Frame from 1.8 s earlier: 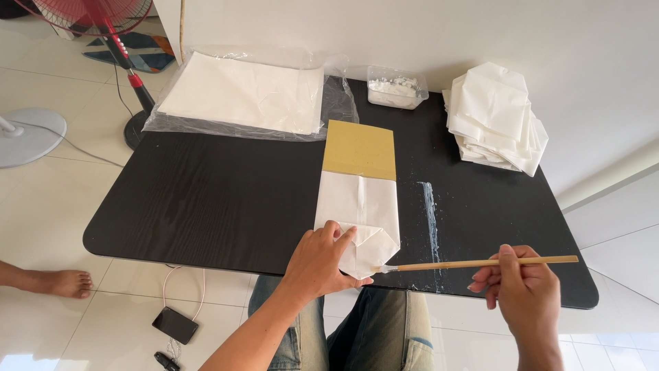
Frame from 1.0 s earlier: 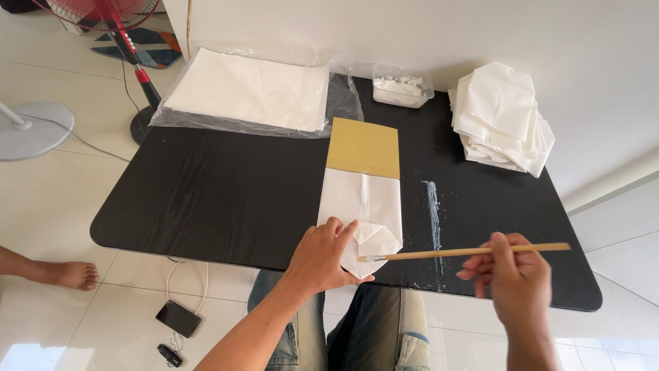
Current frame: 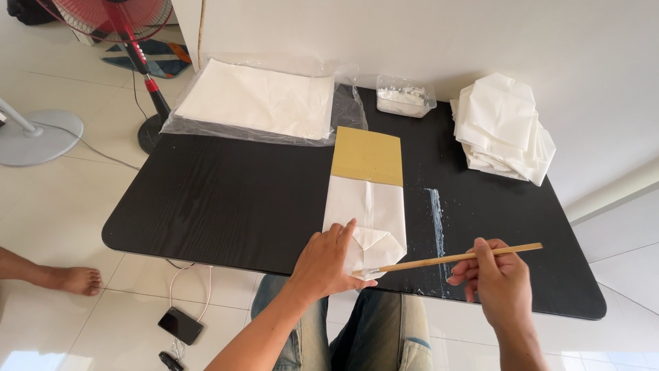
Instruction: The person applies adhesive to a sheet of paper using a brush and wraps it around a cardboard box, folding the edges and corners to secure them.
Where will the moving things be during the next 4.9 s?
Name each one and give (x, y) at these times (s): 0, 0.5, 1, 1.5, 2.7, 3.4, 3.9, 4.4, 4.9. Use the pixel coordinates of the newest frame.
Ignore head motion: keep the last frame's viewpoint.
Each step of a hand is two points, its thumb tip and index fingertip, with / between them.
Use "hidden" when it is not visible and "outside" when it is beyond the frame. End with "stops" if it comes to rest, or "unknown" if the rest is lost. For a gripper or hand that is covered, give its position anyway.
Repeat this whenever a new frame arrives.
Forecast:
wooden-handled glue brush: (451, 259) (468, 257) (472, 259) (481, 262) (421, 102) (426, 105) stops
folded white paper bag: (366, 227) (365, 226) (365, 224) (365, 224) (363, 215) (366, 225) (360, 243) (361, 238) (357, 231)
left hand: (373, 288)/(354, 220) (374, 288)/(355, 220) (374, 289)/(354, 220) (375, 289)/(354, 221) (356, 238)/(348, 223) (360, 286)/(350, 224) (347, 292)/(342, 245) (361, 275)/(345, 225) (354, 268)/(358, 258)
right hand: (482, 239)/(468, 259) (501, 239)/(487, 256) (503, 241)/(487, 264) (513, 243)/(503, 260) (421, 103)/(424, 112) (381, 293)/(396, 256) (379, 299)/(384, 278) (372, 274)/(388, 255) (364, 274)/(360, 258)

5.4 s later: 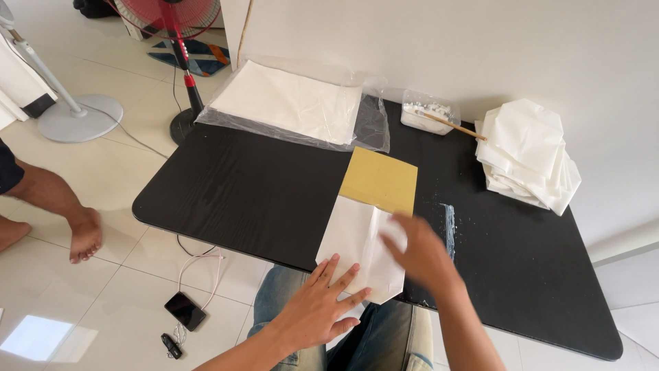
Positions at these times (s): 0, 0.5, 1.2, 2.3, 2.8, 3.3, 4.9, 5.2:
folded white paper bag: (362, 247) (363, 249) (362, 279) (358, 299) (349, 315) (339, 334) (551, 150) (519, 145)
flat yellow cardboard box: (378, 190) (377, 188) (371, 233) (370, 238) (378, 216) (372, 215) stops
left hand: (358, 322)/(370, 291) (359, 316)/(368, 291) (352, 294)/(357, 314) (355, 300)/(357, 313) unknown
right hand: (382, 238)/(390, 217) (378, 147)/(400, 152) (363, 172)/(379, 170) (368, 157)/(378, 182) (376, 129)/(386, 149) (343, 311)/(338, 278) (588, 146)/(597, 137) (536, 137)/(549, 131)

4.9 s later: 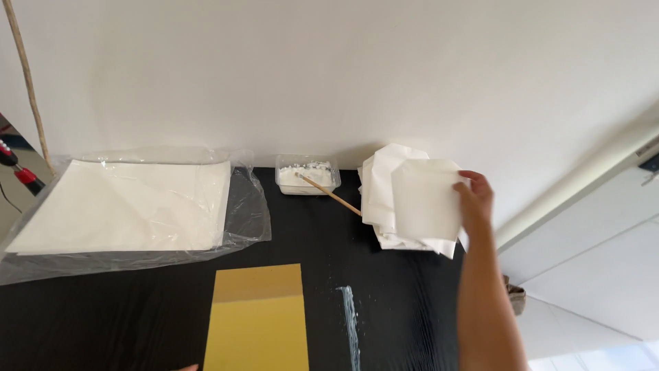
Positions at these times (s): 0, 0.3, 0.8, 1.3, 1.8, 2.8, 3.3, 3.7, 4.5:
folded white paper bag: (427, 201) (403, 189) (420, 223) stops
right hand: (458, 187)/(463, 176) (417, 175)/(427, 165) (447, 166)/(463, 169) (440, 225)/(448, 219) (277, 193)/(277, 183) (223, 211)/(232, 206) (226, 202)/(235, 196) (213, 209)/(229, 200) (204, 205)/(215, 204)

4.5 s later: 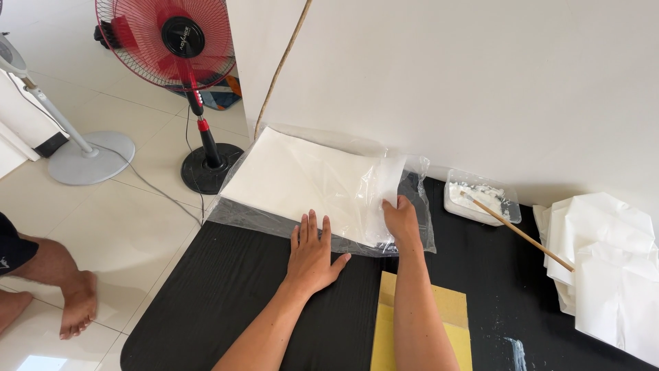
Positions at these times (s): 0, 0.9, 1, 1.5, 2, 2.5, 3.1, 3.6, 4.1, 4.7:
flat white paper sheet: (322, 188) (358, 191) (378, 191) (545, 197) outside outside outside (230, 365) outside outside
left hand: (349, 255)/(326, 220) (347, 256)/(324, 226) (347, 256)/(323, 226) (346, 250)/(322, 219) outside/(382, 318) outside outside outside outside outside
right hand: (381, 203)/(384, 203) (419, 192)/(423, 192) (431, 189)/(435, 189) (579, 194)/(570, 205) outside outside outside outside outside outside

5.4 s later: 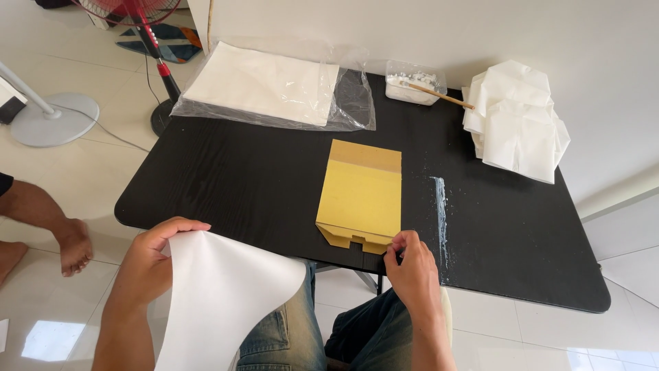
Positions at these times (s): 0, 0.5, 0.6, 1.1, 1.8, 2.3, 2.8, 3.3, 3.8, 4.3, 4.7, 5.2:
flat yellow cardboard box: (360, 196) (365, 193) (365, 189) (375, 181) (357, 168) (351, 171) stops
flat white paper sheet: (221, 299) (242, 302) (241, 300) (243, 301) (255, 295) (257, 294) (238, 310) (265, 305) (260, 319) (262, 289) (278, 275) (257, 276)
left hand: (197, 253)/(208, 227) (211, 257)/(224, 232) (213, 257)/(223, 232) (207, 257)/(225, 235) (224, 255)/(246, 234) (216, 255)/(233, 234) (239, 256)/(254, 256) (253, 245)/(250, 255) (240, 287)/(247, 288) (198, 222)/(206, 202) (282, 254)/(284, 226) (262, 242)/(260, 223)
right hand: (394, 252)/(395, 246) (409, 242)/(406, 240) (414, 239)/(413, 239) (422, 230)/(434, 242) (399, 208)/(412, 221) (439, 300)/(437, 298) (413, 333)/(422, 304) (289, 342)/(304, 299) (338, 280)/(339, 277) (331, 261)/(338, 250) (347, 254)/(362, 232) (349, 255)/(366, 227)

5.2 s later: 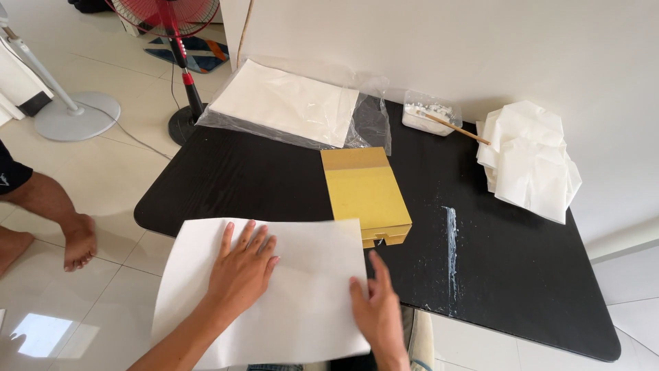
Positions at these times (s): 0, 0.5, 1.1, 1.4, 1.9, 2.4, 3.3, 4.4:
flat yellow cardboard box: (366, 194) (365, 191) (384, 153) (363, 171) (356, 174) (354, 196) (357, 215) (356, 225)
flat white paper sheet: (266, 292) (265, 278) (316, 251) (325, 248) (321, 248) (316, 272) (342, 244) (350, 250)
left hand: (273, 258)/(273, 238) (278, 260)/(283, 237) (328, 228)/(330, 223) (358, 215)/(348, 210) (364, 209)/(364, 210) (302, 246)/(297, 250) (310, 214)/(315, 206) (224, 350)/(231, 349)
right hand: (358, 279)/(376, 251) (399, 218)/(396, 216) (415, 158)/(413, 161) (387, 177)/(386, 179) (376, 183)/(374, 183) (373, 217)/(373, 216) (375, 252)/(376, 250) (363, 257)/(370, 265)

